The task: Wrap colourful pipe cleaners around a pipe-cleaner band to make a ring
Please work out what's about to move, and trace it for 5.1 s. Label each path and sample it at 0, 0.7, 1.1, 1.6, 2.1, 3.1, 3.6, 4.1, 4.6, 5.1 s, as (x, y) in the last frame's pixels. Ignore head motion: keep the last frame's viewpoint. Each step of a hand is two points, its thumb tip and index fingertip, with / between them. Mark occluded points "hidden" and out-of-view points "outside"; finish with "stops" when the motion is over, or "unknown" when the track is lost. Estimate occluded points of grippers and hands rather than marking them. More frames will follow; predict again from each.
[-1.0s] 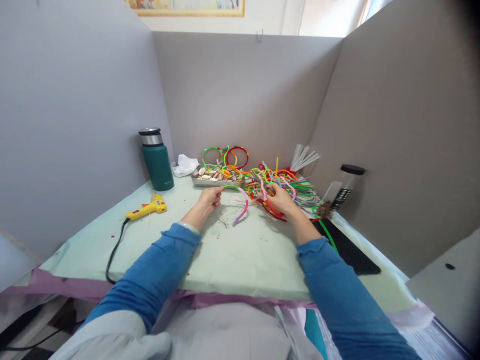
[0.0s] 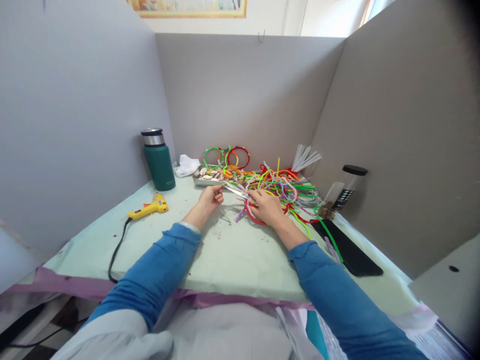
headband partly wrapped in purple, pink and green: (236, 186) (237, 186) (237, 185) (239, 185) (242, 190) (242, 194) (244, 196) stops
red-handled scissors: (246, 198) (246, 198) (245, 198) (263, 196) (267, 206) stops
left hand: (224, 187)/(219, 187) (222, 187)/(220, 186) (222, 188)/(220, 186) (224, 188)/(224, 188) (229, 190)/(228, 191) (229, 191)/(230, 195) (232, 192)/(231, 197) (230, 193)/(228, 197) (233, 196)/(231, 199) (233, 196)/(231, 200)
right hand: (251, 205)/(248, 193) (250, 205)/(246, 193) (249, 206)/(246, 195) (264, 199)/(263, 193) (271, 190)/(269, 180) (244, 201)/(250, 212) (247, 201)/(249, 211) (251, 194)/(250, 199) (280, 174)/(277, 175) (263, 172)/(262, 176)

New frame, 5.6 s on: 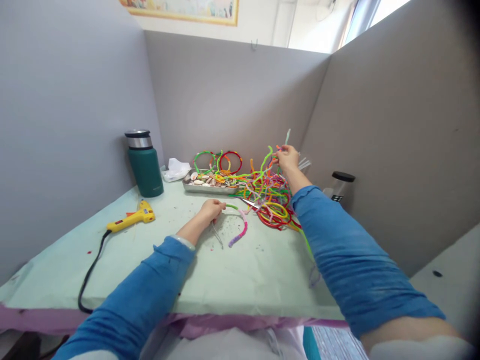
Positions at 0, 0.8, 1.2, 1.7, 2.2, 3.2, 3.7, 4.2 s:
orange pipe cleaner: (273, 166) (235, 186) (229, 191) (235, 204) (234, 202) (235, 191) (233, 197) (238, 189)
pale mint pipe cleaner: (286, 143) (231, 190) (222, 193) (248, 181) hidden hidden hidden hidden
tangled bunch of colourful pipe cleaners: (272, 190) (280, 198) stops
left hand: (227, 204)/(225, 209) (229, 192)/(229, 192) (227, 195)/(225, 193) (223, 196)/(223, 194) (228, 194)/(229, 192) (228, 193)/(232, 193) (222, 198)/(223, 200) (216, 195)/(216, 197)
right hand: (277, 155)/(279, 148) (234, 185)/(231, 182) (226, 206)/(221, 189) (257, 193)/(261, 179) (243, 191)/(238, 190) (257, 185)/(253, 181) (249, 195)/(245, 196) (264, 190)/(262, 193)

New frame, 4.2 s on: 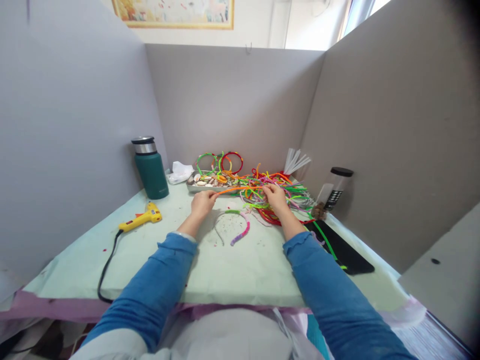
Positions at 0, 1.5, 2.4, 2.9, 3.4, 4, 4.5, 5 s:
red-handled scissors: (265, 214) (265, 214) hidden hidden hidden (269, 216) (270, 198) (243, 202)
orange pipe cleaner: (239, 188) (248, 185) (245, 188) (246, 189) (246, 189) (232, 174) (223, 170) (223, 169)
left hand: (217, 195)/(218, 196) (227, 199)/(227, 199) (234, 199)/(232, 200) (238, 203)/(237, 204) (238, 201)/(235, 203) (221, 187)/(220, 187) (213, 184)/(211, 186) (216, 186)/(214, 187)
right hand: (264, 188)/(262, 191) (281, 180)/(279, 182) (242, 192)/(241, 197) (237, 194)/(241, 202) (236, 195)/(238, 201) (268, 212)/(267, 211) (263, 183)/(266, 188) (241, 202)/(237, 192)

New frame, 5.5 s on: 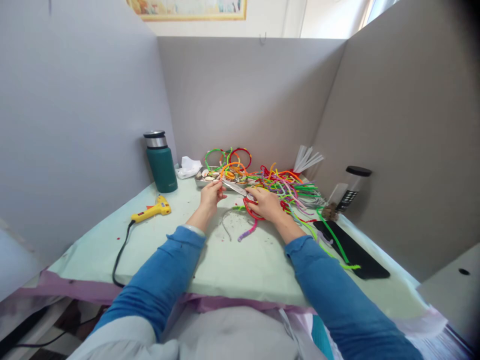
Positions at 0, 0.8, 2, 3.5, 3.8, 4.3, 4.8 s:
red-handled scissors: (247, 197) (247, 196) (247, 195) (249, 192) (270, 207) (277, 205) (284, 210)
orange pipe cleaner: (233, 165) (228, 156) (231, 166) (228, 168) (229, 170) (240, 164) (246, 182)
right hand: (249, 202)/(246, 190) (248, 201)/(245, 189) (249, 199)/(246, 188) (251, 196)/(249, 186) (267, 201)/(266, 193) (280, 197)/(281, 194) (262, 187)/(261, 194)

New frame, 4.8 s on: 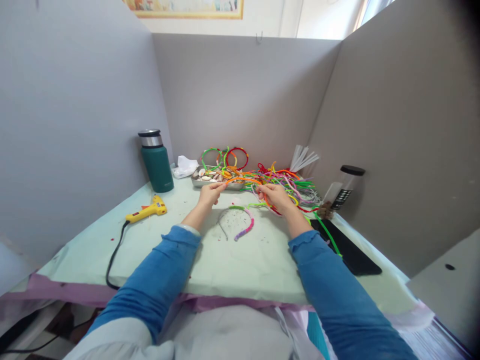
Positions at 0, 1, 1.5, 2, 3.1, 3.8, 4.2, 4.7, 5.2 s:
orange pipe cleaner: (242, 181) (234, 189) (231, 193) (234, 192) (236, 195) (238, 196) (238, 195) (238, 193) (233, 196)
left hand: (228, 185)/(227, 186) (209, 176)/(209, 177) (202, 177)/(205, 178) (222, 180)/(221, 167) (237, 196)/(239, 195) stops
right hand: (258, 186)/(258, 193) (259, 199)/(259, 202) (257, 201)/(260, 206) (250, 198)/(249, 203) (242, 198)/(240, 197) (243, 195)/(243, 196) stops

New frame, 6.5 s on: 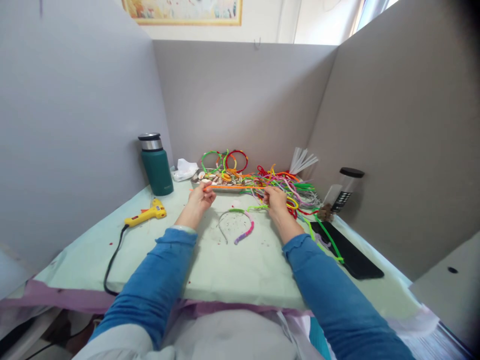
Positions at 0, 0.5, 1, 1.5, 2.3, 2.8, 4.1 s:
headband partly wrapped in purple, pink and green: (243, 211) (243, 211) (253, 194) (251, 200) (239, 204) (245, 202) (244, 201)
orange pipe cleaner: (236, 187) (228, 190) (219, 184) (221, 189) (219, 192) (216, 190) (224, 185)
left hand: (203, 181)/(211, 182) (235, 198)/(238, 196) (223, 187)/(225, 185) (227, 194)/(229, 190) (241, 204)/(238, 207) (238, 203)/(235, 203) (240, 202)/(239, 201)
right hand: (265, 190)/(267, 191) (241, 196)/(240, 197) (261, 199)/(261, 198) (255, 203)/(254, 204) (243, 206)/(241, 203) (247, 204)/(247, 207) (241, 201)/(242, 202)

